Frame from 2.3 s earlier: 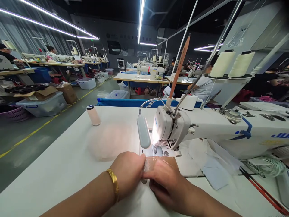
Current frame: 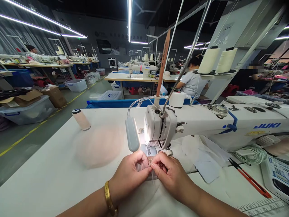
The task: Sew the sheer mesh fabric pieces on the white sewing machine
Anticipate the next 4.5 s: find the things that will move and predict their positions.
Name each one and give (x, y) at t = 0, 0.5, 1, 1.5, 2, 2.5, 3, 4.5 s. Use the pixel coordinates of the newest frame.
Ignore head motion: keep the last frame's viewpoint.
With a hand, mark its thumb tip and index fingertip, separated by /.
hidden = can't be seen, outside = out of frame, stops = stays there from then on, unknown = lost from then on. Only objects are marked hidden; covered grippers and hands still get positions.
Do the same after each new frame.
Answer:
sheer pale pink mesh piece: (150, 175) (150, 176) (150, 176) (150, 175) (149, 174) (151, 173) (150, 168) (148, 159)
left hand: (151, 169)/(144, 170) (151, 170)/(144, 172) (153, 168)/(145, 167) (152, 170)/(153, 166) (149, 167)/(142, 172) (148, 166)/(150, 174) (146, 160)/(149, 167) (140, 159)/(149, 165)
right hand: (153, 163)/(154, 170) (153, 165)/(155, 172) (154, 165)/(155, 171) (153, 165)/(154, 172) (154, 163)/(155, 170) (155, 160)/(154, 165) (157, 158)/(150, 160) (156, 156)/(154, 165)

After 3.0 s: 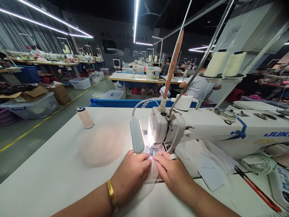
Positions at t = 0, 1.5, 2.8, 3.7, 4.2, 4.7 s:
sheer pale pink mesh piece: (152, 170) (150, 161) (152, 165) (150, 159) (144, 168) (154, 160)
left hand: (148, 162)/(151, 170) (142, 161)/(151, 167) (146, 166)/(146, 174) (145, 158)/(144, 165) (144, 154)/(145, 158) unknown
right hand: (160, 161)/(152, 162) (159, 159)/(157, 167) (164, 166)/(156, 169) (164, 163)/(153, 161) (157, 171)/(149, 169) (169, 167)/(164, 174)

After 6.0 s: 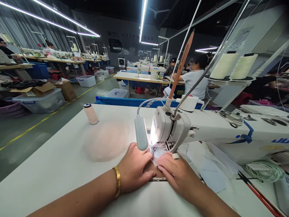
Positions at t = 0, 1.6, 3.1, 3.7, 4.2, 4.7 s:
sheer pale pink mesh piece: (156, 157) (156, 158) (145, 150) (120, 186) (94, 165) (101, 141)
left hand: (151, 170)/(151, 165) (150, 162)/(155, 166) (144, 131)/(141, 131) (106, 207)/(113, 200) (84, 152)/(90, 160) (88, 126)/(87, 132)
right hand: (163, 165)/(162, 174) (164, 163)/(164, 171) (163, 163)/(153, 164) (126, 188)/(117, 173) (104, 159)/(117, 160) (112, 117)/(116, 119)

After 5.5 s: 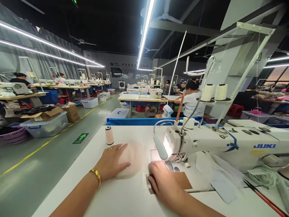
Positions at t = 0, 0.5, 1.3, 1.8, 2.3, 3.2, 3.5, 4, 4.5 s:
sheer pale pink mesh piece: (146, 178) (167, 188) (175, 189) (178, 187) (175, 184) (177, 188) stops
left hand: (127, 161)/(127, 145) (151, 177)/(154, 171) (182, 203)/(171, 192) (179, 186)/(174, 189) (175, 177)/(167, 183) (177, 178)/(172, 180) (177, 178)/(169, 178) (176, 179)/(171, 178) (178, 180)/(172, 180)
right hand: (153, 175)/(149, 175) outside (181, 184)/(182, 192) (179, 188)/(175, 180) (175, 177)/(175, 180) (176, 177)/(177, 182) stops

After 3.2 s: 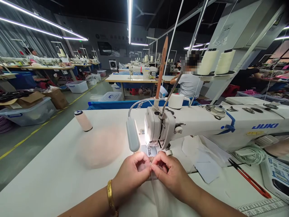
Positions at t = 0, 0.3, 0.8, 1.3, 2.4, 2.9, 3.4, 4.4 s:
left hand: (153, 169)/(148, 170) (153, 168)/(145, 167) (152, 170)/(146, 169) (154, 171)/(148, 169) (153, 169)/(146, 168) (152, 171)/(146, 170) (156, 167)/(150, 170) (150, 162)/(150, 172)
right hand: (153, 166)/(155, 170) (154, 166)/(155, 172) (155, 167)/(156, 173) (155, 166)/(155, 172) (153, 165)/(154, 172) (154, 166)/(155, 174) (155, 165)/(155, 173) (157, 160)/(154, 161)

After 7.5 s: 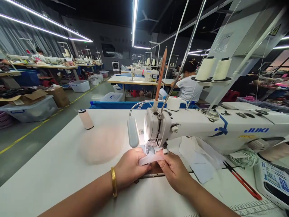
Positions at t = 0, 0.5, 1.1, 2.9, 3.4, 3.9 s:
sheer pale pink mesh piece: (150, 159) (151, 169) (152, 164) (150, 162) (149, 158) (149, 157)
left hand: (149, 166)/(146, 170) (148, 174)/(151, 183) (143, 163)/(148, 170) (145, 166)/(146, 170) unknown
right hand: (159, 157)/(156, 167) (158, 173)/(165, 180) (160, 162)/(160, 170) (155, 167)/(155, 173) (155, 162)/(152, 167) (155, 161)/(151, 163)

